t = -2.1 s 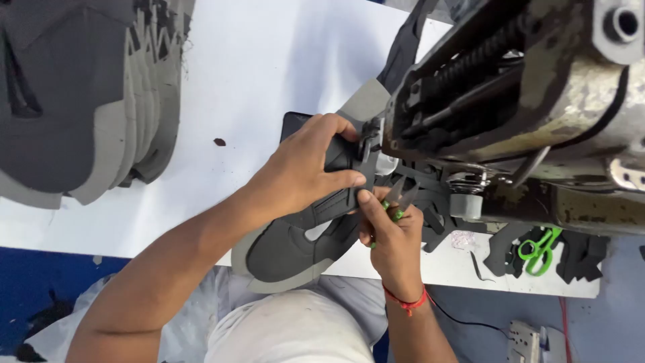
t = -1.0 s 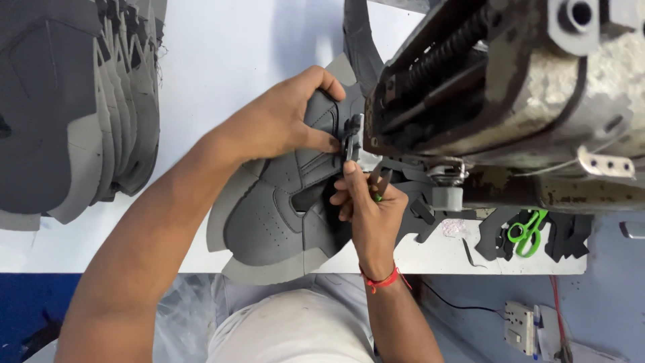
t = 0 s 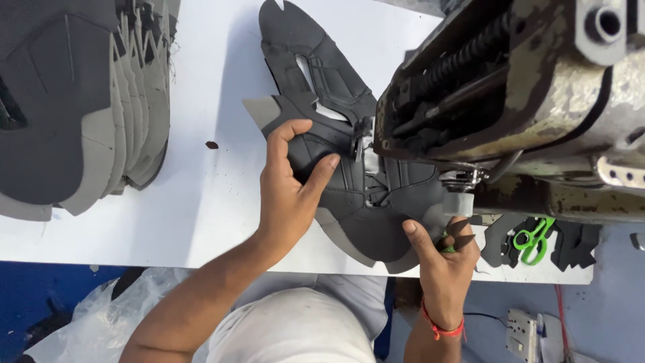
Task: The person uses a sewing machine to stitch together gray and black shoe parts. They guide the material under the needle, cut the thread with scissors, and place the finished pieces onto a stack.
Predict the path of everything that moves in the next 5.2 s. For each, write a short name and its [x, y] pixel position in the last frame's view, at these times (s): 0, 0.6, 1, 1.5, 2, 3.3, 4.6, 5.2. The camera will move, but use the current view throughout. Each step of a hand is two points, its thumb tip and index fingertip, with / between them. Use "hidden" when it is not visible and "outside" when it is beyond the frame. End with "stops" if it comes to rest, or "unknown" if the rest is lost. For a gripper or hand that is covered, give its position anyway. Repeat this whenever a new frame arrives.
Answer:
green-handled thread snips: [451, 240] [447, 233] [400, 214] [305, 173] [279, 171] [418, 217] [425, 185] [424, 178]
gray and black shoe upper: [314, 66] [317, 57] outside [3, 166] [4, 242] hidden hidden hidden
gray and black shoe upper: [371, 202] [360, 201] [341, 214] [341, 214] [341, 214] [353, 172] [353, 156] [339, 150]
left hand: [333, 159]/[310, 126] [289, 44]/[293, 72] outside [140, 128]/[110, 97] [165, 159]/[181, 133] [352, 185]/[347, 164] [360, 176]/[348, 119] [352, 232]/[321, 239]
right hand: [410, 223]/[440, 244] [408, 216]/[433, 234] [485, 227]/[485, 204] [265, 166]/[304, 150] [239, 151]/[279, 146] [386, 208]/[394, 179] [395, 166]/[393, 169] [395, 163]/[395, 175]

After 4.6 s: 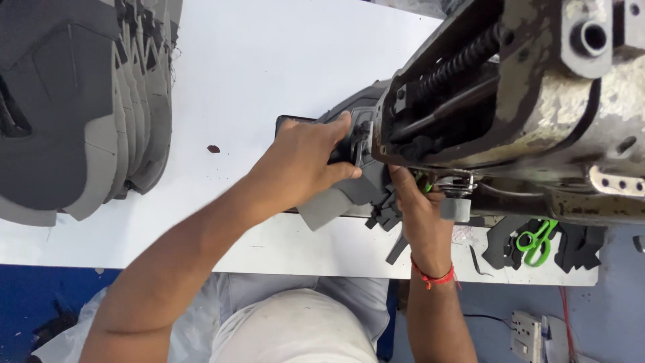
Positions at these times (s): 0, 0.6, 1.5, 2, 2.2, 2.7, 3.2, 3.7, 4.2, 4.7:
green-handled thread snips: [425, 186] [424, 178] [423, 186] [415, 203] [414, 203] [410, 207] [410, 185] [437, 224] hidden hidden
gray and black shoe upper: [353, 156] [338, 150] [338, 156] [347, 144] [342, 143] [339, 140] [343, 111] [331, 115] [332, 111] [335, 94]
left hand: [359, 176]/[347, 119] [352, 232]/[321, 240] [352, 186]/[350, 196] [342, 178]/[335, 178] [356, 177]/[344, 171] [341, 170]/[335, 174] [344, 141]/[336, 142] [338, 155]/[340, 161] [341, 151]/[342, 156] [346, 138]/[339, 138]
right hand: [395, 166]/[393, 169] [396, 163]/[395, 175] [389, 172]/[394, 164] [386, 186]/[397, 164] [385, 184]/[395, 163] [384, 188]/[393, 166] [391, 164]/[394, 147] [419, 214]/[425, 207] [440, 84]/[424, 73] [415, 105]/[416, 94]

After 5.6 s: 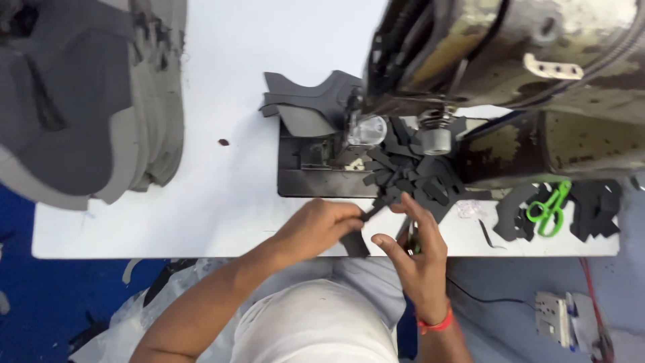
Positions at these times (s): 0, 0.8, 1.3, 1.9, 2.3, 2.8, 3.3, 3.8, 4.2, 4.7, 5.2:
green-handled thread snips: [414, 238] [428, 243] [371, 251] [418, 255] [400, 270] [516, 299] [391, 241] [399, 227] [390, 237] [432, 230] [405, 233]
gray and black shoe upper: [61, 106] [44, 93] outside [273, 202] [296, 261] [344, 216] [348, 216] [335, 217] [336, 218] [339, 218] [341, 219]
black Y-shaped overlay piece: [363, 222] [371, 234] [317, 232] [368, 210] [362, 238] [485, 218] [348, 205] [323, 196] [318, 193] [315, 192] [322, 193]
left hand: [361, 221]/[361, 221] [37, 96]/outside outside [255, 249]/[259, 231] [237, 269]/[244, 240] [341, 212]/[334, 188] [350, 227]/[336, 191] [322, 208]/[320, 190] [318, 200]/[314, 192] [314, 202]/[314, 189] [323, 205]/[321, 190]
right hand: [376, 235]/[401, 199] [395, 237]/[403, 218] [347, 249]/[341, 240] [390, 243]/[385, 240] [374, 266]/[380, 254] [481, 263]/[500, 250] [369, 229]/[369, 214] [386, 222]/[377, 207] [372, 236]/[361, 214] [416, 219]/[407, 207] [385, 227]/[375, 214]

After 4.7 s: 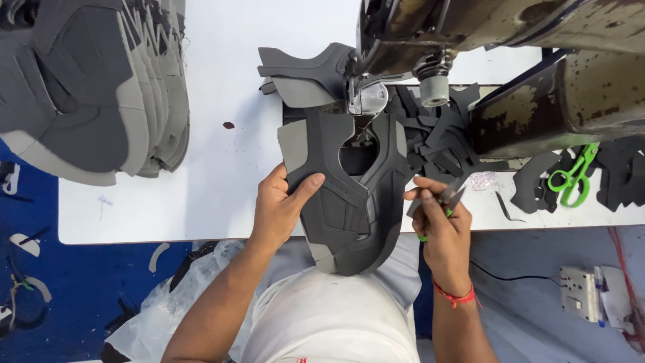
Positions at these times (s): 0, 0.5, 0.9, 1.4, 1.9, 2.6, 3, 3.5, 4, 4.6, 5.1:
green-handled thread snips: [446, 203] [417, 206] [409, 208] [396, 202] [422, 213] [425, 227] [424, 217] [415, 209] [415, 196] [417, 185] [416, 148]
gray and black shoe upper: [345, 192] [347, 193] [348, 193] [352, 194] [366, 201] [369, 203] [371, 202] [363, 189] [362, 180] [362, 176] [363, 172]
black Y-shaped overlay piece: [321, 167] [328, 169] [329, 169] [338, 176] [356, 181] [366, 182] [362, 178] [352, 167] [353, 152] [353, 146] [352, 121]
left hand: [319, 177]/[319, 164] [329, 179]/[326, 166] [328, 180]/[324, 166] [334, 186]/[328, 171] [335, 163]/[320, 116] [351, 169]/[348, 162] [349, 158]/[350, 149] [343, 131]/[338, 131] [346, 113]/[342, 117] [346, 126]/[338, 110] [335, 119]/[321, 114]
right hand: [429, 192]/[419, 180] [395, 201]/[385, 188] [384, 199]/[372, 192] [364, 201]/[362, 196] [386, 208]/[386, 202] [388, 220]/[391, 212] [389, 213]/[390, 210] [378, 203]/[382, 198] [379, 192]/[383, 187] [382, 182]/[385, 178] [379, 146]/[381, 148]

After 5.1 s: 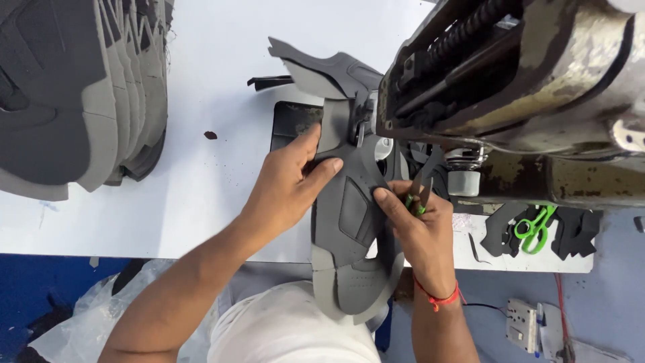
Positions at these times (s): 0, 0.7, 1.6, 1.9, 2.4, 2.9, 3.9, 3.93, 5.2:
green-handled thread snips: [417, 200] [398, 186] [394, 188] [393, 180] [390, 177] [466, 224] [462, 209] [463, 209] [320, 140]
gray and black shoe upper: [333, 76] [333, 76] [333, 76] [333, 76] [333, 76] [333, 76] outside outside outside
gray and black shoe upper: [358, 212] [316, 200] [307, 202] [305, 194] [307, 177] [370, 195] [358, 172] stops
black Y-shaped overlay piece: [355, 161] [362, 138] [360, 146] [362, 142] [356, 101] [318, 112] [312, 116] stops
left hand: [339, 162]/[322, 150] [344, 120]/[345, 68] [354, 161]/[344, 115] [354, 154]/[352, 102] [346, 131]/[339, 87] [331, 133]/[303, 106] outside outside [268, 99]/[263, 55]
right hand: [380, 192]/[380, 191] [364, 176]/[363, 196] [364, 181]/[354, 184] [363, 171]/[355, 180] [369, 159]/[358, 175] [418, 208]/[444, 175] [422, 195]/[436, 185] [434, 193]/[450, 179] [289, 121]/[326, 120]

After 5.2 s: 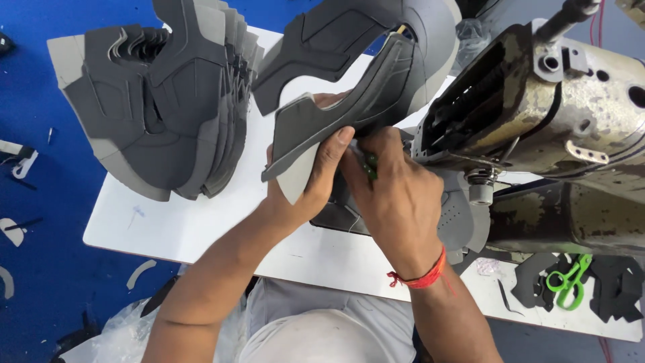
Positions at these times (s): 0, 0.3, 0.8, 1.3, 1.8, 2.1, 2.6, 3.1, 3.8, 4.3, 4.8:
green-handled thread snips: [368, 164] [368, 203] [406, 261] [440, 230] [444, 229] [447, 214] [450, 206] [450, 201] [446, 220] [441, 220] [440, 222]
gray and black shoe upper: [368, 71] [356, 68] [382, 90] stops
gray and black shoe upper: [448, 207] [448, 207] [407, 210] [388, 191] [391, 189] [391, 184] [386, 178] [390, 176] [392, 177] [384, 178] [381, 181]
black Y-shaped overlay piece: [349, 160] [349, 160] [349, 160] [349, 160] [349, 160] [349, 160] [349, 160] [349, 160] [349, 160] [365, 168] [367, 172]
left hand: [348, 131]/[348, 108] [346, 113]/[338, 91] [383, 186]/[380, 171] [390, 199]/[386, 190] [390, 212]/[382, 173] [393, 200]/[380, 161] [387, 205]/[376, 186] [386, 190]/[387, 153] [388, 208]/[395, 166] [389, 198]/[376, 195] [383, 198]/[382, 208]
right hand: [348, 151]/[373, 152] [337, 186]/[359, 186] [375, 253]/[399, 213] [409, 221]/[423, 195] [414, 218]/[427, 195] [421, 202]/[429, 186] [420, 193]/[421, 189] [421, 185]/[421, 190] [423, 206]/[427, 192] [418, 206]/[420, 191] [416, 206]/[418, 191]

